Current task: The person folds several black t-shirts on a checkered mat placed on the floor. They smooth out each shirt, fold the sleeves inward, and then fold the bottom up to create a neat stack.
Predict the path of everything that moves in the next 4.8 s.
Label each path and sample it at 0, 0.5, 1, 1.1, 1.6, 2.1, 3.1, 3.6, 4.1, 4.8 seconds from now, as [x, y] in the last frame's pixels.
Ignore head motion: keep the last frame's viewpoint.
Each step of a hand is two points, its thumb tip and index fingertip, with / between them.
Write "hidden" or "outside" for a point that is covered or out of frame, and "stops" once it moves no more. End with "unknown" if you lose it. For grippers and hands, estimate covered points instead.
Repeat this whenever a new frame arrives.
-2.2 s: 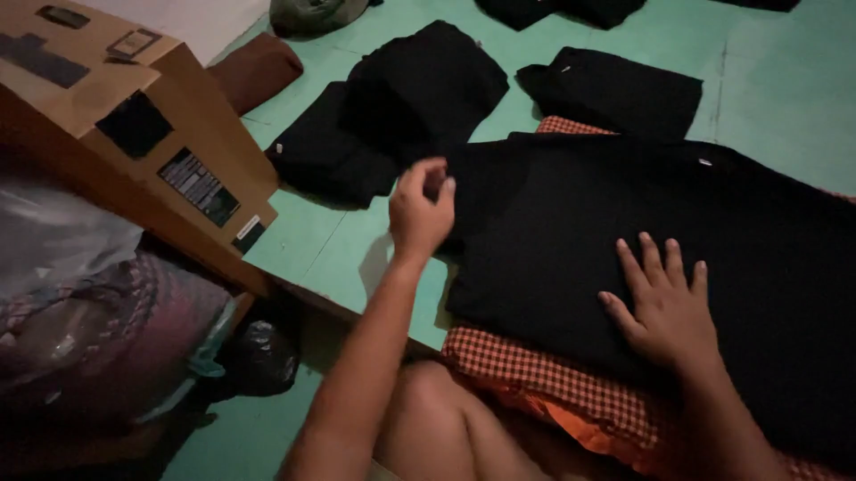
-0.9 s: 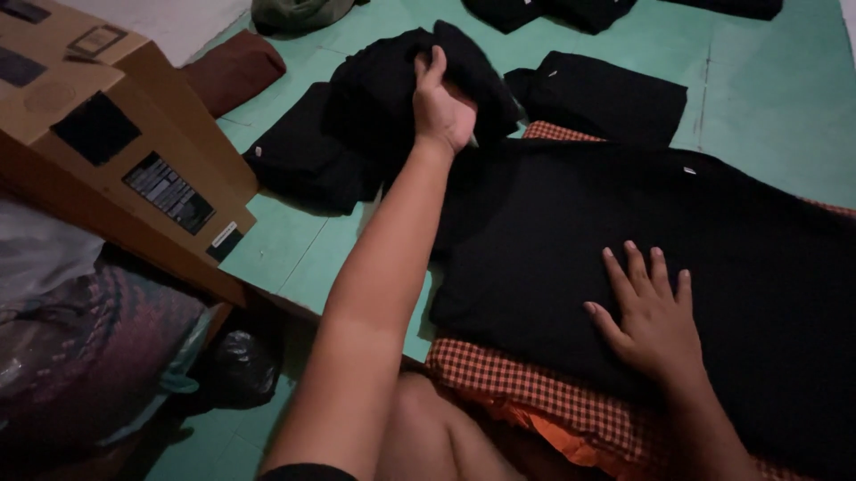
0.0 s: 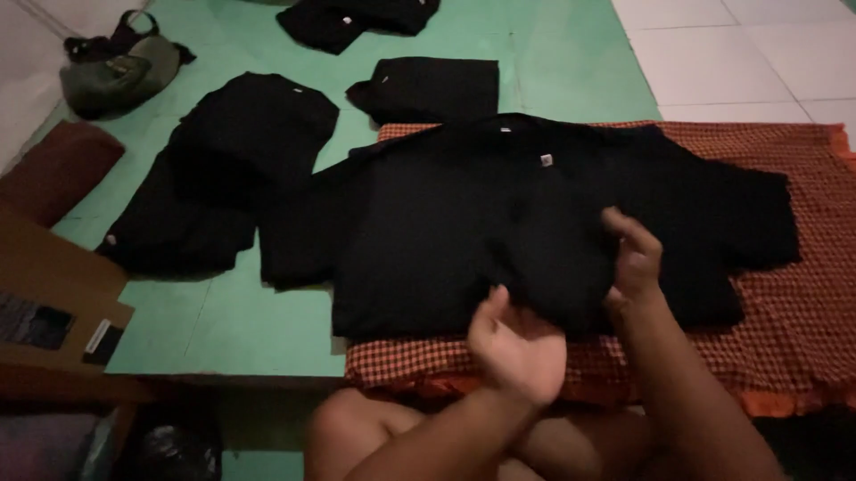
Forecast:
black t-shirt: [551, 240] [562, 262] [537, 264] [531, 256] [530, 239] [519, 244] [527, 257] [530, 266] stops
left hand: [505, 283]/[504, 258] [528, 269]/[519, 261] [480, 268]/[476, 244] [483, 253]/[468, 213] [497, 257]/[455, 211] [478, 324]/[498, 268] [494, 333]/[505, 307] [482, 237]/[459, 198] [473, 233]/[455, 186] [464, 259]/[494, 215]
right hand: [606, 215]/[568, 206] [576, 240]/[581, 226] [572, 250]/[574, 215] [568, 252]/[571, 210] [573, 242]/[616, 189] [582, 321]/[548, 280] [584, 334]/[566, 312] [577, 256]/[578, 227] [559, 241]/[572, 221] [558, 245]/[548, 224]

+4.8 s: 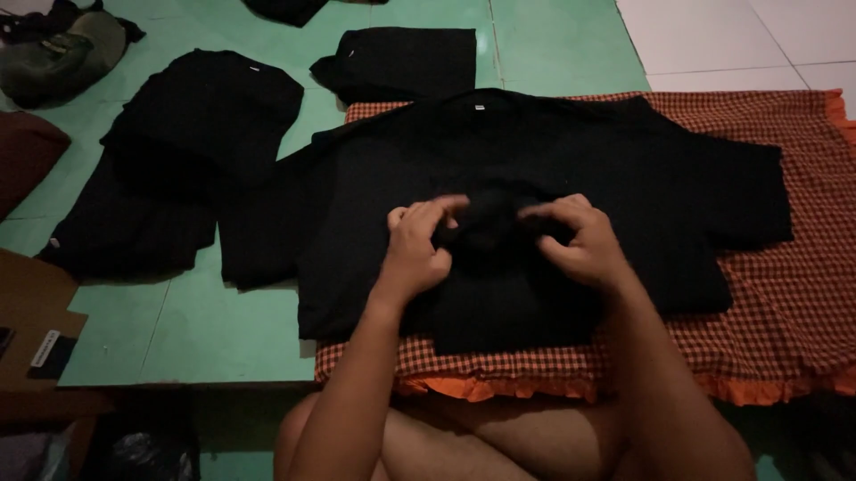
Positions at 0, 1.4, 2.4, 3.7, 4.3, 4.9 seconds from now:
black t-shirt: [506, 270] [512, 287] [508, 286] [506, 286] [507, 292] [507, 295]
left hand: [436, 256]/[466, 207] [450, 209]/[424, 192] [434, 203]/[412, 192] [474, 238]/[456, 188] [461, 298]/[409, 318] [455, 349]/[434, 302]
right hand: [537, 238]/[526, 215] [557, 200]/[573, 173] [545, 203]/[542, 181] [515, 238]/[520, 190] [571, 284]/[584, 272] [566, 338]/[563, 275]

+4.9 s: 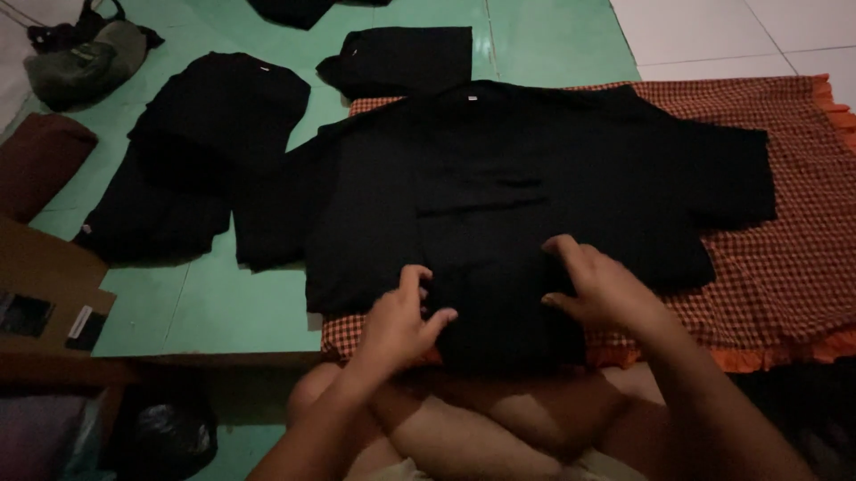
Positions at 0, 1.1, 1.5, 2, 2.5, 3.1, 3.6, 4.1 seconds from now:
black t-shirt: [495, 267] [486, 270] [484, 268] [484, 249] [482, 232] stops
left hand: [446, 316]/[427, 275] [441, 351]/[439, 313] [416, 227]/[420, 195] [411, 157]/[409, 148] [410, 100]/[406, 99] [422, 151]/[421, 125] [419, 137]/[418, 102] [465, 221]/[451, 222]
right hand: [550, 305]/[548, 249] [544, 360]/[538, 321] [538, 222]/[530, 195] [533, 153]/[522, 137] [525, 82]/[520, 83] [515, 137]/[516, 111] [519, 123]/[519, 87] [487, 198]/[485, 167]

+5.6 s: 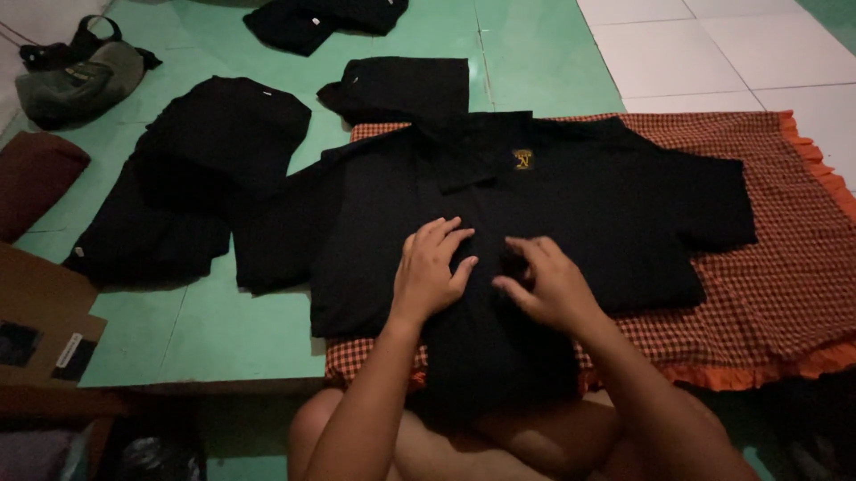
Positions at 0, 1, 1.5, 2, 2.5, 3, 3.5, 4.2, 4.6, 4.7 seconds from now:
black t-shirt: [492, 265] [484, 270] [485, 268] [457, 270] [454, 267] [447, 266] stops
left hand: [474, 261]/[471, 232] [504, 286]/[501, 249] [465, 278]/[453, 266] [360, 308]/[348, 285] [359, 310]/[340, 302] [349, 296]/[337, 282] [338, 280]/[330, 277] [327, 267]/[325, 272] [339, 268]/[321, 269] [354, 271]/[316, 257]
right hand: [499, 286]/[508, 242] [459, 188]/[444, 163] [445, 162]/[424, 161] [383, 169]/[360, 158] [399, 198]/[383, 190] [363, 137]/[355, 127] [345, 140]/[341, 144] [326, 196]/[316, 174] [418, 191]/[415, 163] [442, 189]/[443, 162]

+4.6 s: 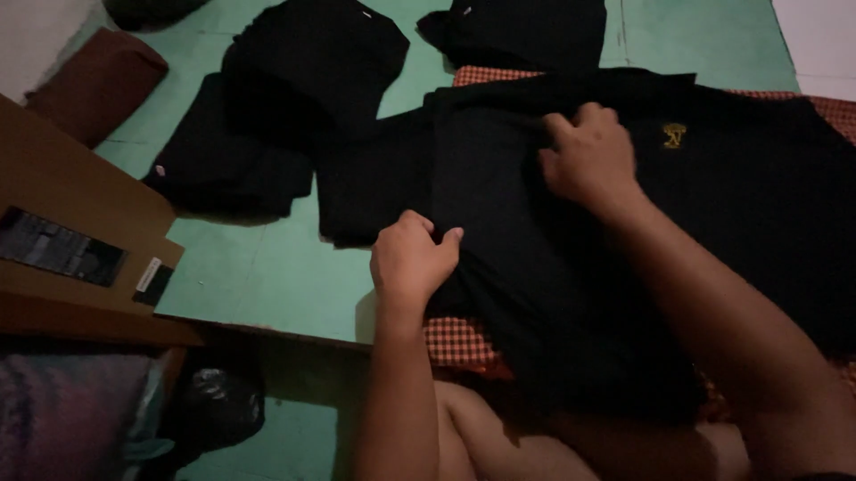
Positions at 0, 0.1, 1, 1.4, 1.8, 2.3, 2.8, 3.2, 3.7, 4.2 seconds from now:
black t-shirt: [568, 243] [572, 246] [576, 237] [597, 242] [622, 235] [603, 235] [652, 244] [625, 243] [627, 264] [638, 263]
left hand: [451, 233]/[426, 231] [472, 242]/[430, 217] [642, 148]/[648, 125] [663, 110]/[720, 91] [762, 119]/[800, 90] [770, 150]/[815, 126] [711, 306]/[708, 268] [605, 379]/[587, 363] [488, 375]/[476, 366] [694, 280]/[702, 261]
right hand: [543, 155]/[547, 119] [572, 156]/[578, 123] [605, 295]/[603, 262] [701, 295]/[707, 270] [824, 290]/[807, 260] [786, 290]/[785, 262] [742, 359]/[726, 316] [717, 370]/[697, 355] [804, 375]/[784, 375] [782, 354]/[815, 323]

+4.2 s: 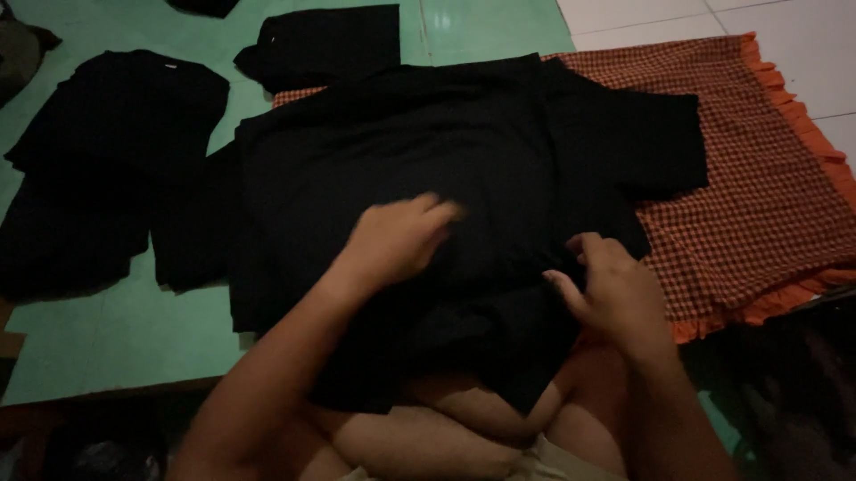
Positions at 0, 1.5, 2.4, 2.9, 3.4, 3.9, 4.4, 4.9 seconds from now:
black t-shirt: [412, 234] [417, 236] [413, 239] [421, 233] [439, 233] [445, 231] [423, 226] [409, 235]
left hand: [445, 237]/[452, 219] [274, 222]/[237, 227] [246, 226]/[223, 250] [411, 214]/[399, 165] [348, 113]/[346, 81] [349, 93]/[344, 84] [392, 134]/[386, 108] [521, 327]/[520, 323]
right hand: [550, 278]/[571, 246] [549, 158]/[580, 145] [573, 159]/[593, 158] [519, 107]/[515, 85] [540, 87]/[536, 58] [551, 86]/[550, 55] [553, 121]/[560, 94] [581, 221]/[568, 186]

